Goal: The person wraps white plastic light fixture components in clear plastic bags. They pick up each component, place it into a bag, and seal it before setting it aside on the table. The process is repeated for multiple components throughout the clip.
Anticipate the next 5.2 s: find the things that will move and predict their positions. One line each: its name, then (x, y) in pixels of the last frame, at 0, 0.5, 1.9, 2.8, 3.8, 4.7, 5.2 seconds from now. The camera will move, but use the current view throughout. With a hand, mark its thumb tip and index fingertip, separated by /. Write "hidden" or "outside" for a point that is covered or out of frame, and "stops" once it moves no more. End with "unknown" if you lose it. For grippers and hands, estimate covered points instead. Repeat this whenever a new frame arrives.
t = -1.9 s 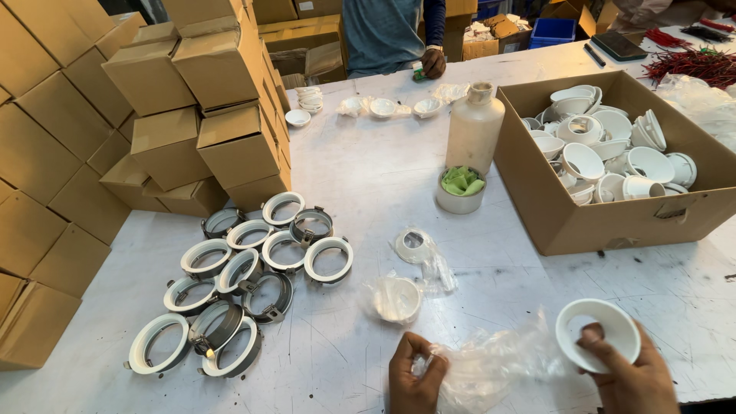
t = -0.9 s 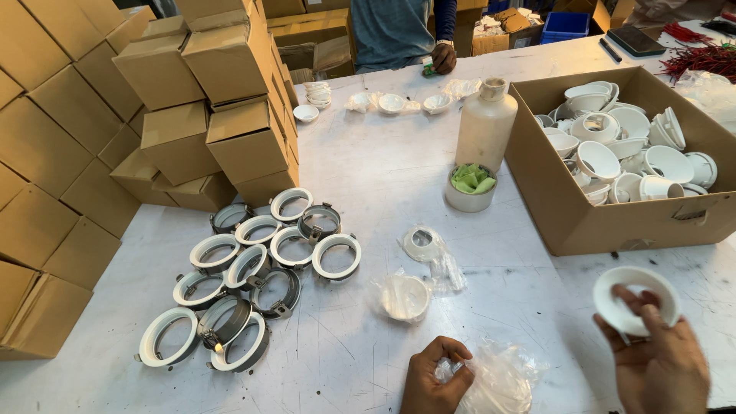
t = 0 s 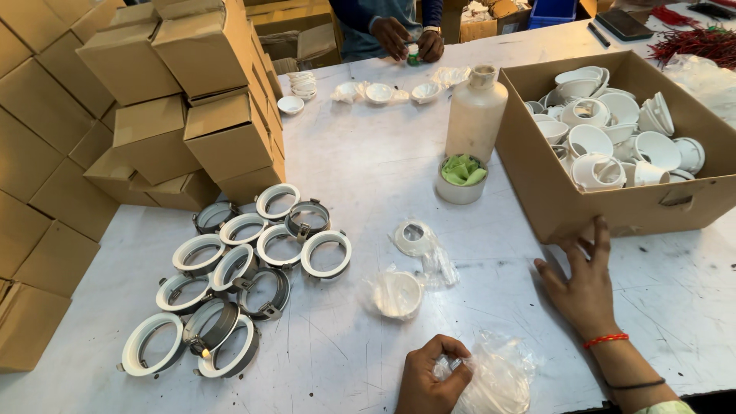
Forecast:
white plastic reflector cup: (414, 237) (414, 237) (477, 282) (453, 294) (451, 308) stops
bunch of clear plastic bags: (495, 375) (495, 385) (488, 374) (481, 376) (481, 385) (486, 383) (484, 390)
clear plastic bag: (435, 262) (435, 262) (512, 293) (466, 317) (463, 327) stops
left hand: (466, 366)/(464, 360) (465, 372)/(477, 371) (481, 361)/(470, 368) (470, 348)/(471, 347) (472, 358)/(465, 345) (467, 356)/(465, 358) (472, 349)/(470, 350)
right hand: (536, 263)/(557, 237) (519, 286)/(526, 274) (533, 307)/(540, 290) (488, 357)/(476, 332) (478, 356)/(470, 343) (497, 337)/(487, 337) (486, 350)/(480, 344)

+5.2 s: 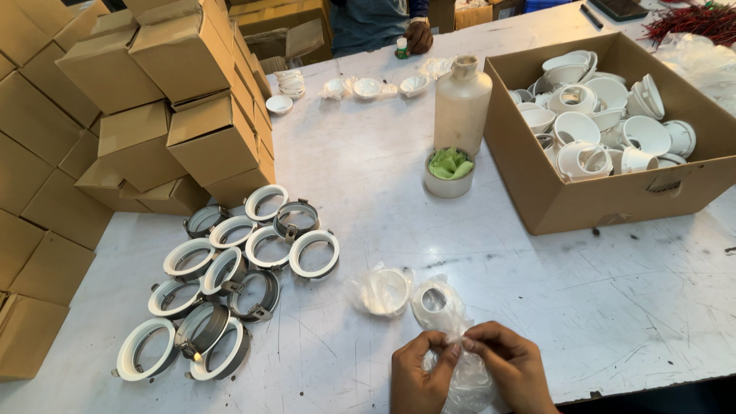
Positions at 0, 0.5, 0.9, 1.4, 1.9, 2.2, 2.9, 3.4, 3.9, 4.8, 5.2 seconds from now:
white plastic reflector cup: (435, 304) (427, 298) (431, 299) (431, 302) (440, 313) (431, 309) (445, 309) (431, 302) (425, 296) (441, 322) (444, 333)
bunch of clear plastic bags: (467, 384) (463, 381) (462, 384) (462, 386) (474, 384) (471, 385) (471, 385) (461, 385) (457, 402) (456, 384) (456, 381)
clear plastic bag: (450, 321) (442, 320) (445, 320) (445, 322) (468, 333) (460, 327) (471, 329) (459, 322) (456, 314) (479, 337) (479, 335)
left hand: (454, 344)/(453, 345) (449, 342)/(445, 332) (450, 345)/(443, 335) (453, 342)/(449, 339) (457, 353)/(454, 356) (459, 355)/(453, 346) (449, 348)/(449, 350) (444, 337)/(442, 340) (456, 356)/(455, 356) (442, 332)/(412, 302) (435, 331)/(418, 304)
right hand: (472, 344)/(466, 338) (480, 344)/(466, 333) (469, 354)/(462, 338) (472, 348)/(462, 338) (509, 325)/(504, 322) (497, 333)/(494, 328) (515, 321)/(513, 312) (477, 352)/(473, 346) (460, 354)/(448, 326) (508, 325)/(474, 319) (485, 344)/(477, 331)

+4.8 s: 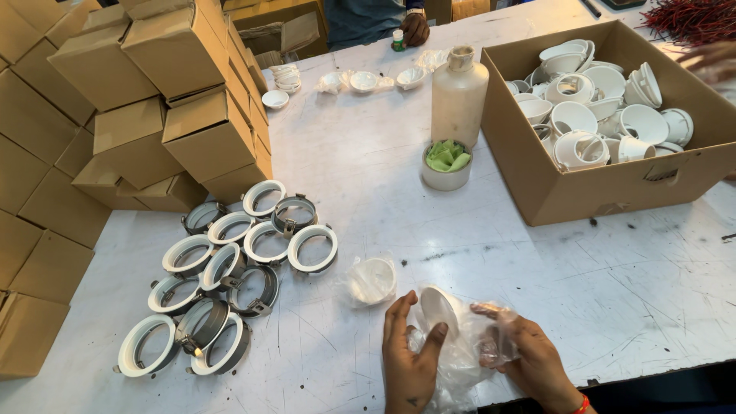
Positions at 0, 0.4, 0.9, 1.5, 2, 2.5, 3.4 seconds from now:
white plastic reflector cup: (440, 313) (444, 324) (442, 334) (445, 332) (529, 350) (624, 131) (624, 131)
white plastic reflector cup: (373, 281) (373, 281) (373, 281) (373, 281) (373, 281) (373, 281) (425, 257)
bunch of clear plastic bags: (455, 374) (456, 371) (450, 376) (449, 378) (442, 354) (442, 343) (466, 360)
clear plastic bag: (478, 328) (479, 325) (479, 329) (481, 336) (487, 335) (490, 304) (481, 338)
clear plastic bag: (366, 281) (366, 281) (366, 281) (366, 281) (366, 281) (366, 281) (417, 260)
left hand: (442, 323)/(412, 294) (435, 321)/(418, 295) (423, 319)/(421, 311) (417, 320)/(420, 320) (397, 319)/(402, 319) (417, 320)/(404, 326) (452, 347)/(436, 336)
right hand: (508, 316)/(474, 310) (486, 335)/(477, 322) (487, 339)/(478, 329) (478, 330)/(460, 313) (563, 380)/(543, 349) (599, 227)/(595, 200) (420, 283)/(420, 269)

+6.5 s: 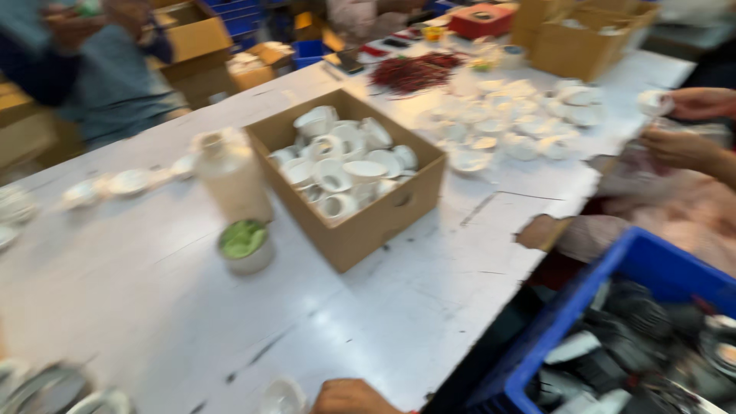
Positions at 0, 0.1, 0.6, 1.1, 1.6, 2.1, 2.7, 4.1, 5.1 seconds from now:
white plastic reflector cup: (283, 398) (287, 400) outside outside outside outside outside outside outside
clear plastic bag: (294, 402) (298, 411) outside outside outside outside outside outside outside
left hand: (307, 396)/(306, 399) (291, 408)/(290, 411) outside outside outside outside outside outside outside

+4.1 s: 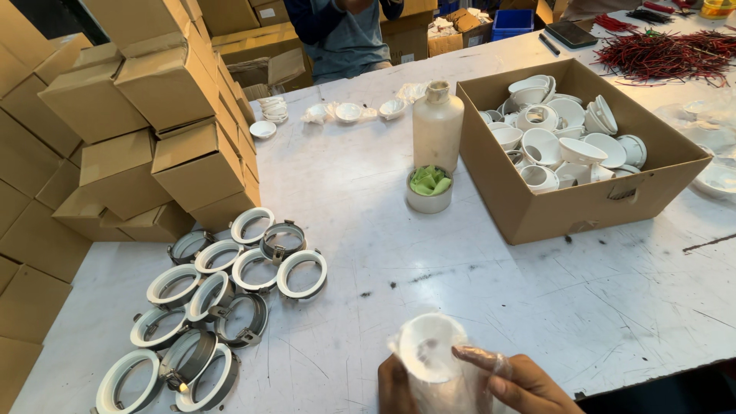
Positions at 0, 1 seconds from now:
white plastic reflector cup: (432, 347) (452, 364)
left hand: (425, 360)/(434, 340) (422, 344)/(433, 340)
right hand: (501, 379)/(475, 360) (475, 380)/(464, 369)

